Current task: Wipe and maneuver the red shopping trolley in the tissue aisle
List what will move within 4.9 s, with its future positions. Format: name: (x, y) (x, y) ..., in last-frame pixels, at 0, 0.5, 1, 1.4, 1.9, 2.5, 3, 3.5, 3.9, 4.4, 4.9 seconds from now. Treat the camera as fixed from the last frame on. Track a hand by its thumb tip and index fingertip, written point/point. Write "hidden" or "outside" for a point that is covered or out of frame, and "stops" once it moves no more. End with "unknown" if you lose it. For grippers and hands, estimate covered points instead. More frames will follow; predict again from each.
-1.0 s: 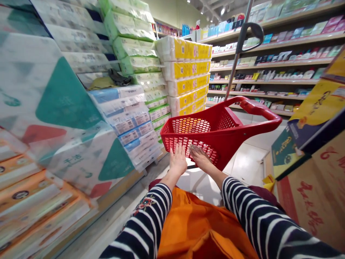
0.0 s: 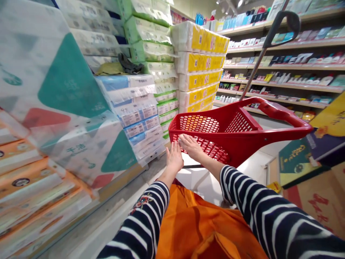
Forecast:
small white cloth: (183, 140) (182, 146) (178, 143) (185, 130) (196, 140) (206, 145) (225, 128) (277, 125) (259, 129) (239, 134) (229, 136)
left hand: (180, 158)/(178, 144) (176, 159)/(174, 144) (171, 156)/(168, 142) (178, 156)/(177, 141) (191, 160)/(190, 144) (199, 160)/(200, 144) (207, 154)/(207, 139) (217, 147)/(216, 131) (225, 155)/(224, 136) (213, 158)/(214, 140) (208, 161)/(207, 143)
right hand: (185, 148)/(179, 143) (181, 151)/(176, 147) (177, 149)/(173, 145) (185, 139)/(180, 132) (199, 149)/(193, 144) (207, 153)/(202, 146) (226, 136)/(220, 129) (277, 132)/(271, 122) (257, 139)/(252, 129) (242, 141)/(237, 133) (231, 143)/(225, 136)

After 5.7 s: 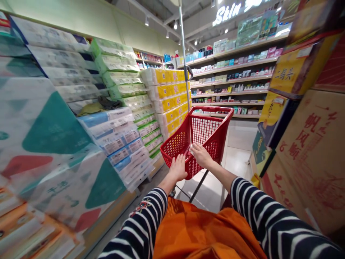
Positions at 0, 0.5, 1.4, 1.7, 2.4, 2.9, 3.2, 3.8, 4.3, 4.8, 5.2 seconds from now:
small white cloth: (192, 148) (199, 152) (191, 153) (198, 154) (191, 154) (191, 154) (201, 151) (191, 154) (210, 149) (207, 150) (192, 152)
left hand: (184, 172)/(183, 156) (189, 171)/(188, 155) (181, 168)/(181, 154) (181, 169)/(181, 155) (177, 168)/(176, 155) (175, 168)/(175, 154) (184, 167)/(182, 153) (196, 161)/(196, 158) (192, 165)/(190, 152) (187, 167)/(187, 154) (184, 174)/(183, 160)
right hand: (192, 152)/(189, 148) (200, 156)/(196, 153) (192, 158)/(189, 153) (198, 158)/(196, 152) (193, 160)/(189, 154) (192, 160)/(189, 156) (202, 159)/(198, 153) (193, 163)/(190, 151) (211, 153)/(207, 147) (209, 156)/(204, 150) (195, 159)/(189, 153)

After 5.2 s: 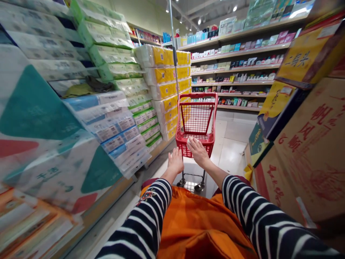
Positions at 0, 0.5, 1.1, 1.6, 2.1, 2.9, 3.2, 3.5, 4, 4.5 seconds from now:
small white cloth: (190, 142) (180, 152) (189, 149) (194, 145) (204, 144) (193, 144) (193, 157) (181, 144) (183, 147) (186, 153)
left hand: (180, 163)/(180, 149) (176, 167)/(175, 154) (185, 167)/(183, 152) (188, 165)/(188, 150) (191, 166)/(191, 151) (186, 166)/(187, 152) (185, 168)/(185, 154) (178, 164)/(177, 150) (177, 160)/(176, 146) (179, 159)/(178, 146)
right hand: (192, 149)/(186, 142) (183, 158)/(178, 155) (192, 157)/(186, 153) (198, 154)/(192, 149) (207, 153)/(201, 147) (197, 152)/(190, 147) (194, 161)/(189, 157) (185, 152)/(178, 147) (185, 154)/(180, 149) (187, 157)/(182, 154)

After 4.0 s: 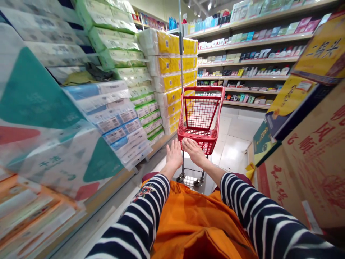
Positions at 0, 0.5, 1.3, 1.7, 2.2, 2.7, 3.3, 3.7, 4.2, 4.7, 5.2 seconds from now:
red shopping trolley: (199, 124) (199, 123) (200, 122) (199, 119) (196, 119) (197, 118) (195, 120) (195, 119) (197, 120) (204, 120) (207, 122)
small white cloth: (185, 142) (188, 148) (214, 132) (212, 132) (201, 132) (187, 139) (185, 141) (189, 142) (210, 133) (215, 133) (213, 138)
left hand: (178, 155)/(179, 141) (181, 154)/(181, 141) (186, 145)/(186, 133) (180, 145)/(183, 133) (181, 144)/(181, 131) (174, 151)/(175, 138) (179, 153)/(180, 140) (181, 149)/(182, 136) (182, 146)/(183, 134) (191, 145)/(193, 136) (200, 147)/(200, 143)
right hand: (187, 149)/(182, 144) (189, 153)/(184, 149) (217, 139)/(213, 132) (211, 138)/(208, 131) (203, 137)/(198, 130) (190, 146)/(182, 143) (189, 148)/(182, 144) (193, 149)/(186, 145) (211, 139)/(206, 133) (214, 138)/(211, 133) (215, 143)/(209, 139)

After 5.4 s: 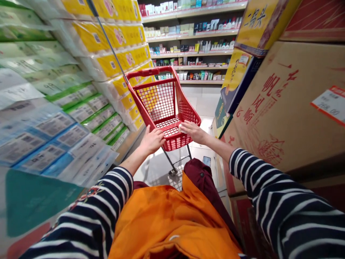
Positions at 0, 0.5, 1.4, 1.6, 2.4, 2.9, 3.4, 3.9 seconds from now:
red shopping trolley: (166, 113) (162, 116) (148, 130) (146, 126) (142, 125) (148, 125) stops
small white cloth: (182, 127) (188, 124) (189, 132) (185, 131) (189, 124) (173, 122) (171, 121) (162, 121)
left hand: (167, 139)/(166, 138) (177, 138)/(175, 141) (159, 137)/(163, 134) (163, 133)/(165, 130) (151, 139)/(150, 126) (153, 137)/(150, 122) (153, 136)/(150, 121) (142, 137)/(138, 121)
right hand: (186, 132)/(179, 129) (189, 126)/(185, 124) (191, 133)/(184, 129) (189, 136)/(183, 129) (189, 128)/(186, 121) (175, 128)/(171, 121) (171, 131)/(169, 120) (166, 132)/(161, 122)

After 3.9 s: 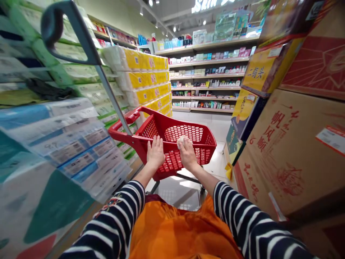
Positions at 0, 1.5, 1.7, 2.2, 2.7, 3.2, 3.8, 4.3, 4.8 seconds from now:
small white cloth: (182, 141) (150, 134) (163, 139) (173, 142) (210, 148) hidden hidden (166, 141) (166, 142)
left hand: (163, 153)/(162, 139) (150, 139)/(149, 131) (163, 142)/(162, 136) (174, 146)/(174, 138) (207, 150)/(208, 143) (201, 152)/(203, 144) (198, 152)/(199, 143) (165, 146)/(165, 137) (163, 146)/(165, 137)
right hand: (184, 151)/(180, 142) (205, 155)/(204, 145) (206, 156)/(204, 145) (210, 157)/(209, 146) (214, 158)/(212, 148) (207, 156)/(204, 146) (204, 158)/(201, 147) (199, 159)/(196, 148) (195, 159)/(192, 148)

